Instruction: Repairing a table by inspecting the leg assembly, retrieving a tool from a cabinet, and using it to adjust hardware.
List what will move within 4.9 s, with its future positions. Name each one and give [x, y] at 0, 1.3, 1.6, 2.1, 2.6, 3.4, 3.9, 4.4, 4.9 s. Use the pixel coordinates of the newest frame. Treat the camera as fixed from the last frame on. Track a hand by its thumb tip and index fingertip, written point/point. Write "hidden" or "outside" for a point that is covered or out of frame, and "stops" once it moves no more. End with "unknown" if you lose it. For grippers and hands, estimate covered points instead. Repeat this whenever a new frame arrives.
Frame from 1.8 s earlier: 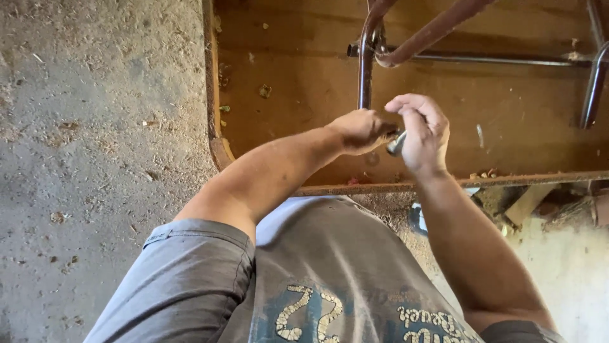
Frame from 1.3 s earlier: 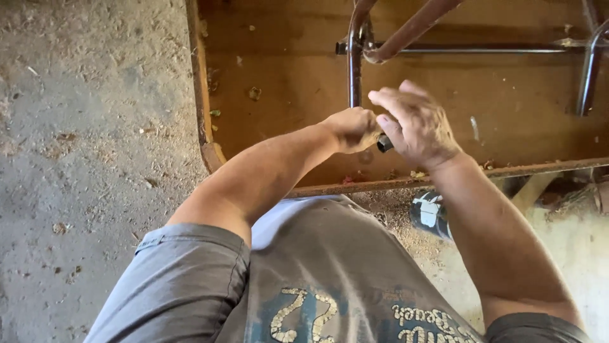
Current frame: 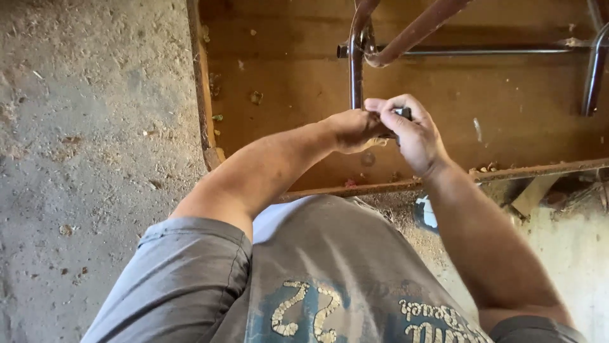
metal socket wrench with thin shaft: [403, 117] [389, 134] [393, 137] [396, 125] [397, 127] [391, 140] [400, 132] [405, 133] [402, 130]
left hand: [387, 141]/[383, 142] [379, 140]/[370, 144] [380, 139]/[371, 142] [386, 135]/[377, 136] [382, 131]/[374, 131] [370, 127]/[378, 127] [428, 141]/[389, 149] [403, 123]/[396, 128] [413, 114]/[395, 119]
right hand: [376, 108]/[377, 110] [402, 107]/[405, 122] [372, 146]/[381, 109] [382, 124]/[378, 103] [390, 113]/[382, 117] [394, 110]/[388, 119] [409, 102]/[399, 126] [423, 110]/[401, 125] [427, 127]/[399, 131]

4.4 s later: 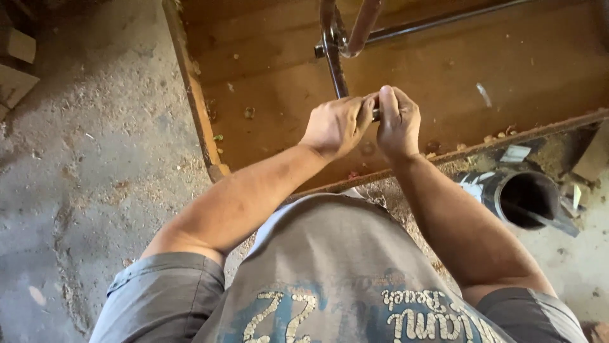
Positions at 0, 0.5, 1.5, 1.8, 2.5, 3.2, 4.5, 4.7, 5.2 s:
metal socket wrench with thin shaft: [375, 113] [371, 111] [374, 105] [364, 109] [380, 123] [386, 122] [368, 132] [362, 132] [372, 137]
left hand: [369, 104]/[366, 111] [377, 93]/[363, 102] [397, 100]/[377, 108] [405, 92]/[369, 105] [410, 133]/[400, 60] [400, 92]/[389, 103] [387, 94]/[389, 85] [400, 105]/[396, 94] [417, 120]/[396, 96]
right hand: [384, 87]/[369, 107] [392, 102]/[371, 113] [372, 116]/[354, 101] [368, 112]/[356, 100] [371, 133]/[384, 108] [376, 126]/[379, 114] [366, 147]/[358, 141] [351, 145]/[357, 122] [351, 141]/[360, 126]

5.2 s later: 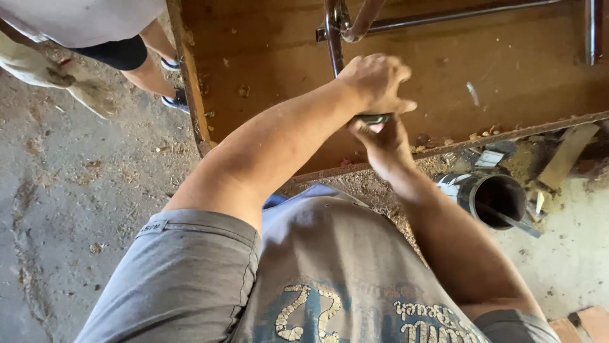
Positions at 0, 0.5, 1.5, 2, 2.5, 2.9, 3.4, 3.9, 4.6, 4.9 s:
metal socket wrench with thin shaft: [374, 118] [383, 103] [375, 109] [369, 113] [379, 97] [392, 91] [392, 106] [384, 107] [368, 110] [360, 106]
left hand: [419, 104]/[399, 80] [395, 77]/[388, 96] [408, 82]/[406, 82] [425, 81]/[410, 50] [393, 73]/[391, 77] [406, 65]/[397, 78] [392, 72]/[396, 71] [395, 75]/[401, 71] [413, 86]/[404, 61] [421, 93]/[406, 54]
right hand: [355, 120]/[363, 107] [368, 106]/[371, 102] [370, 120]/[363, 112] [361, 112]/[377, 72] [365, 107]/[374, 73] [377, 94]/[387, 71] [388, 109]/[384, 104] [389, 110]/[385, 92] [371, 103]/[361, 112] [362, 96]/[369, 79]

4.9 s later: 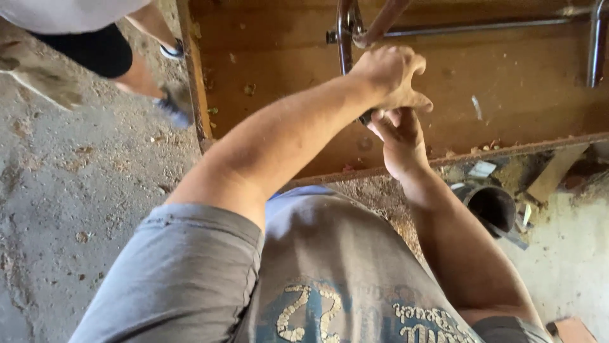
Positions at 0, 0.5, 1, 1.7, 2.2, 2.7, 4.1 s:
metal socket wrench with thin shaft: [369, 115] [381, 112] [393, 108] [386, 116] [384, 118] [378, 119] hidden
left hand: [431, 107]/[418, 65] [410, 75]/[407, 83] [412, 74]/[407, 77] [398, 81]/[407, 64] [418, 92]/[409, 70] [432, 106]/[399, 105] [416, 89]/[397, 95]
right hand: [373, 107]/[380, 89] [379, 106]/[380, 91] [388, 109]/[378, 102] [393, 112]/[368, 109] [389, 118]/[374, 101] [382, 118]/[379, 93] [378, 110]/[386, 90]

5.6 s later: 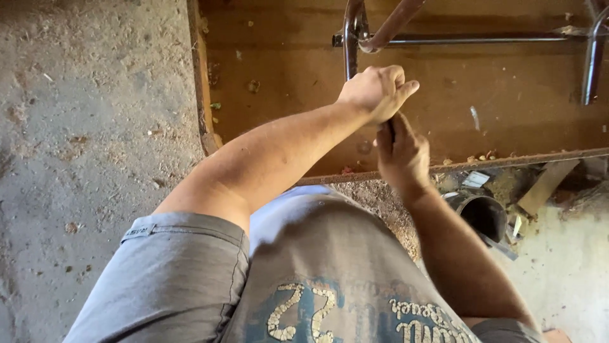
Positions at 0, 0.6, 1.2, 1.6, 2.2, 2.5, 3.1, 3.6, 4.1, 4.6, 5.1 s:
metal socket wrench with thin shaft: [390, 126] [395, 116] hidden hidden [386, 125] [379, 124] [364, 135] [316, 129] [252, 159] [246, 163] [227, 173]
left hand: [415, 87]/[399, 97] [432, 91]/[403, 82] [435, 103]/[408, 86] [436, 111]/[410, 90] [414, 82]/[396, 90] [363, 88]/[357, 103] [367, 117]/[356, 112] [330, 136]/[329, 141] [265, 163]/[270, 163] [258, 168]/[261, 167] [239, 177]/[240, 173]
right hand: [385, 126]/[382, 123] [369, 122]/[369, 116] [370, 124]/[369, 123] [380, 128]/[375, 128] [369, 118]/[370, 120] [370, 106]/[370, 112] [378, 97]/[361, 108] [359, 128]/[358, 120] [357, 133]/[353, 123] [340, 126]/[357, 119] [336, 126]/[354, 129]

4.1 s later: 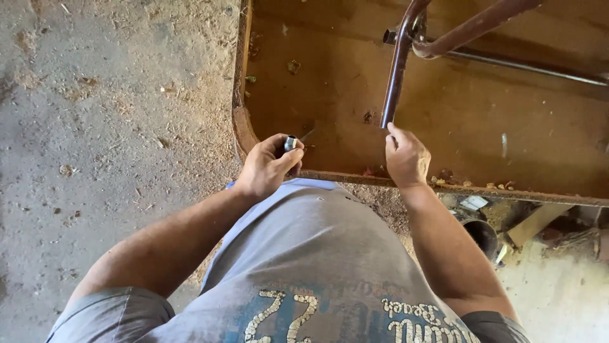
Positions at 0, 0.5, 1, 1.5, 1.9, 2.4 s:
metal socket wrench with thin shaft: [290, 145] [282, 148] [261, 154] [236, 136] [187, 124] [185, 134]
left hand: [303, 152]/[306, 153] [294, 155]/[296, 155] [273, 161]/[275, 157] [246, 144]/[250, 140] [201, 133]/[205, 132] [191, 143]/[199, 144]
right hand: [389, 137]/[388, 125] [376, 126]/[393, 122] [371, 125]/[387, 132] [326, 146]/[327, 140] [314, 148]/[315, 143] [311, 150]/[312, 153]

